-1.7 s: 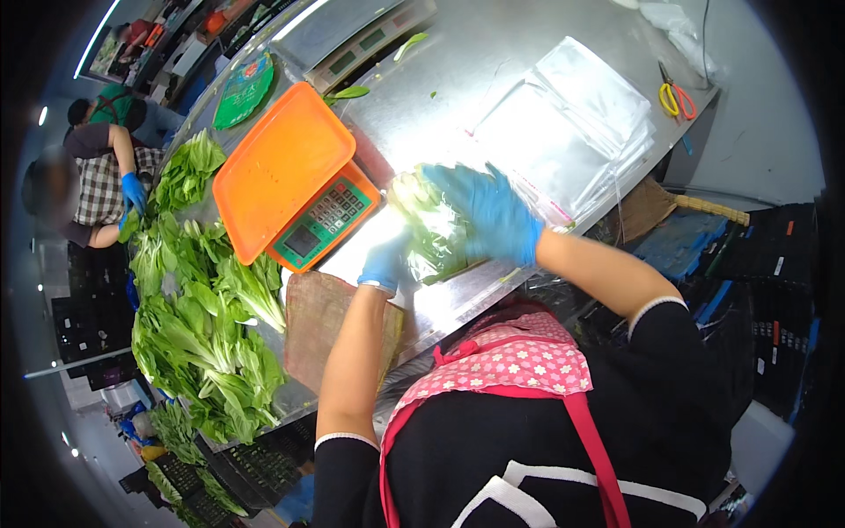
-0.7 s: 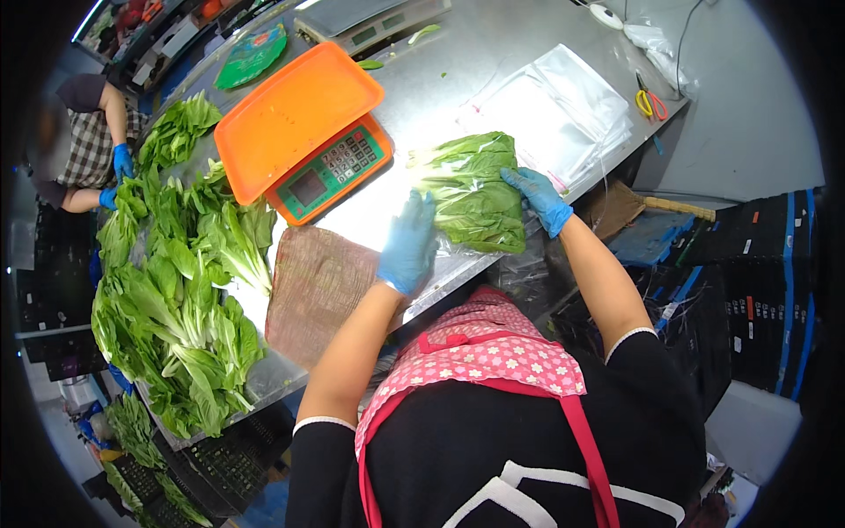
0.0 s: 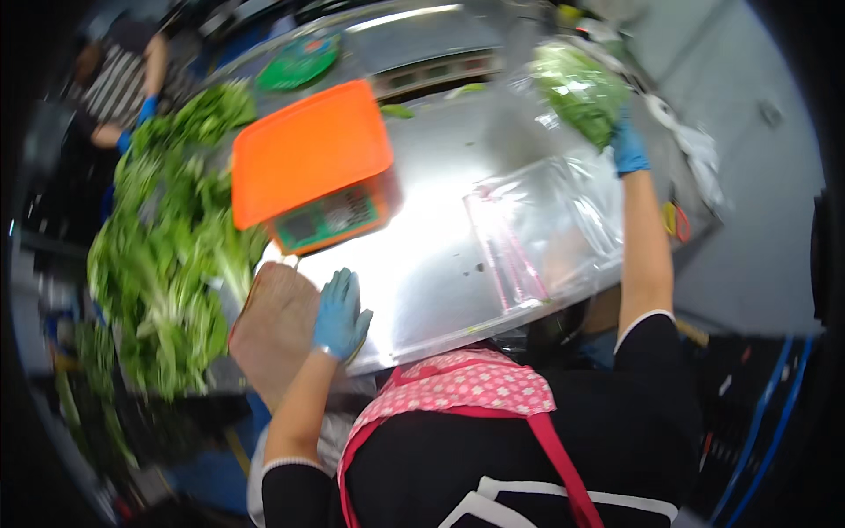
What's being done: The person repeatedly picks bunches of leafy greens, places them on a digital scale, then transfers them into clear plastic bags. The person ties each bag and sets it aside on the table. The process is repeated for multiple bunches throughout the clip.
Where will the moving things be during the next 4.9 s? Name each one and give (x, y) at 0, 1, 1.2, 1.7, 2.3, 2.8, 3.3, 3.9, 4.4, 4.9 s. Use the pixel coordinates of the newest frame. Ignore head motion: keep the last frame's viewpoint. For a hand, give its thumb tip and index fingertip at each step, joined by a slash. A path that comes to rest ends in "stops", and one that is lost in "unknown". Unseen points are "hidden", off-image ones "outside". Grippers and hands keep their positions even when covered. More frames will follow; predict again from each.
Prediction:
clear bag of leafy greens: (578, 90) (551, 50) stops
brown cloth: (280, 333) (380, 299) (428, 264) (440, 234) stops
small bok choy head: hidden (225, 266) (225, 266) (218, 263) (238, 293) (220, 340) (231, 323) (230, 287) (175, 367) (157, 362)
loose green leaf: hidden hidden hidden hidden hidden (248, 297) (224, 293) (234, 300) (212, 310) hidden
left hand: (371, 312)/(356, 275) (395, 354)/(395, 342) (328, 346)/(325, 333) (254, 360)/(251, 347) (260, 335)/(272, 327) (246, 344)/(256, 333) (233, 351)/(250, 341) (266, 320)/(269, 321) (213, 370)/(213, 358) (204, 360)/(200, 351)
right hand: (619, 113)/(606, 110) (443, 317)/(421, 288) (467, 286)/(463, 251) (248, 302)/(242, 253) (263, 326)/(276, 332) (271, 336)/(294, 334) (247, 347)/(247, 331) (254, 312)/(246, 292) (236, 327)/(246, 309) (227, 354)/(215, 335)

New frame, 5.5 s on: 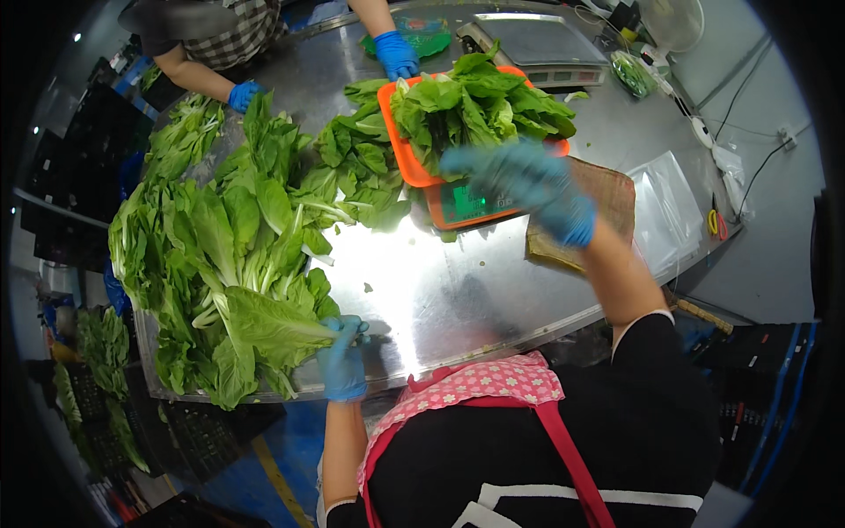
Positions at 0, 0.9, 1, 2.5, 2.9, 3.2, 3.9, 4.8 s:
small bok choy head: (277, 326) (304, 169) (377, 167) hidden hidden hidden hidden hidden
bunch of bok choy: (475, 111) (475, 111) (475, 111) (458, 106) (443, 102) (418, 108) (462, 95) (462, 96)
left hand: (350, 327)/(339, 323) (324, 168)/(317, 145) (349, 124)/(347, 105) (428, 93)/(436, 107) (436, 75)/(444, 98) (436, 82)/(411, 82) (472, 96)/(430, 64) (440, 126)/(390, 102)
right hand: (486, 183)/(468, 166) (562, 85)/(547, 37) (540, 90)/(517, 40) (483, 88)/(472, 97) (466, 75)/(447, 91) (448, 104)/(450, 110) (489, 98)/(508, 74) (508, 95)/(534, 67)

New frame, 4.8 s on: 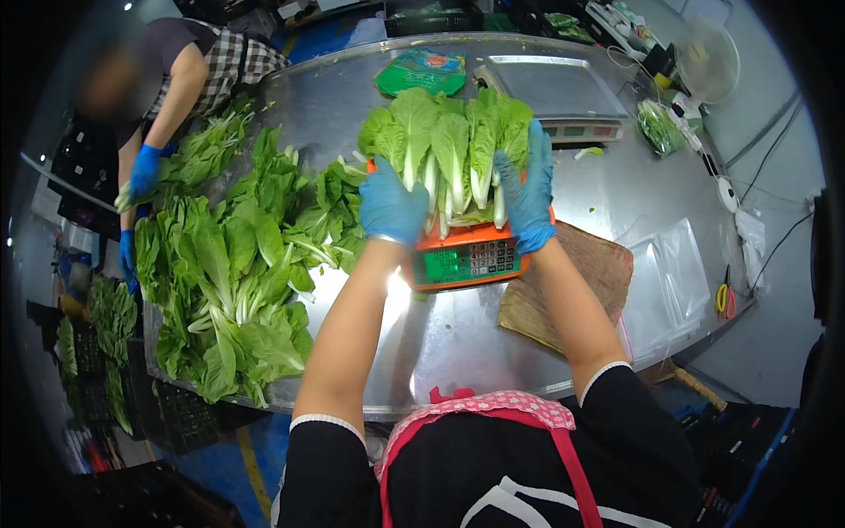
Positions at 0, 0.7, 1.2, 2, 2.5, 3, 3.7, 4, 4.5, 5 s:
small bok choy head: (383, 139) (305, 167) (320, 325) (358, 337) (360, 330) (392, 353) stops
small bok choy head: hidden hidden hidden hidden hidden (433, 168) (431, 147) (384, 116) (328, 318) (367, 336)
left hand: (420, 186)/(375, 156) (311, 211)/(330, 193) (348, 377)/(322, 353) (379, 376)/(338, 361) (380, 368)/(353, 350) (362, 338)/(349, 327) (420, 195)/(408, 205) (384, 208)/(388, 206) (354, 386)/(354, 381) (357, 372)/(347, 378)
right hand: (487, 163)/(525, 127) (537, 220)/(543, 193) (568, 262)/(574, 240) (465, 264)/(481, 217) (383, 396)/(392, 355) (447, 287)/(444, 277) (481, 217)/(472, 207) (491, 215)/(482, 204) (517, 215)/(505, 203) (522, 209)/(514, 194)

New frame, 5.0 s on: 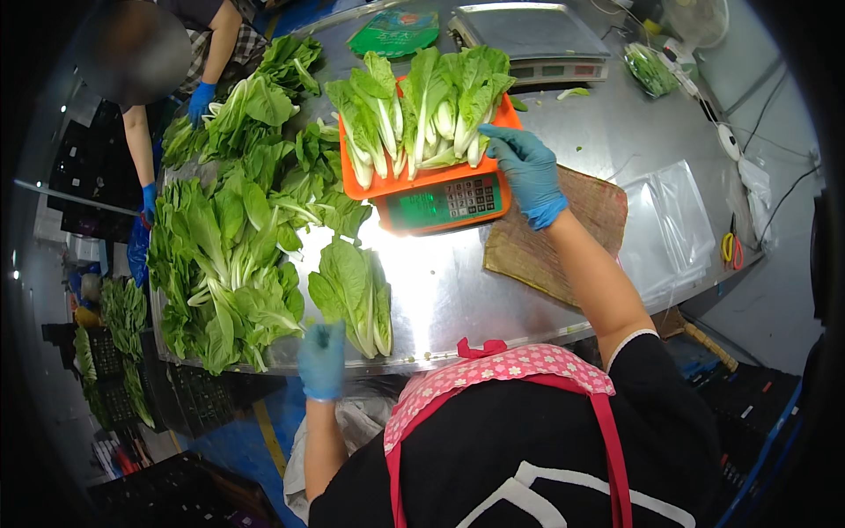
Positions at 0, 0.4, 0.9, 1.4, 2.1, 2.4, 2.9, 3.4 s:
bunch of bok choy: (420, 110) (420, 110) (420, 110) (420, 110) (412, 106) (402, 96) (411, 130) (410, 110)
left hand: (344, 326)/(336, 334) (385, 188)/(394, 192) (375, 243)/(392, 243) (309, 276)/(311, 266) (401, 112)/(376, 119) (407, 114)/(402, 105) (412, 156)/(411, 140) (411, 122)/(404, 123)
right hand: (491, 144)/(481, 130) (427, 170)/(405, 153) (415, 154)/(389, 129) (462, 275)/(451, 262) (417, 93)/(431, 104) (408, 95)/(403, 88) (430, 160)/(416, 115) (428, 108)/(423, 122)

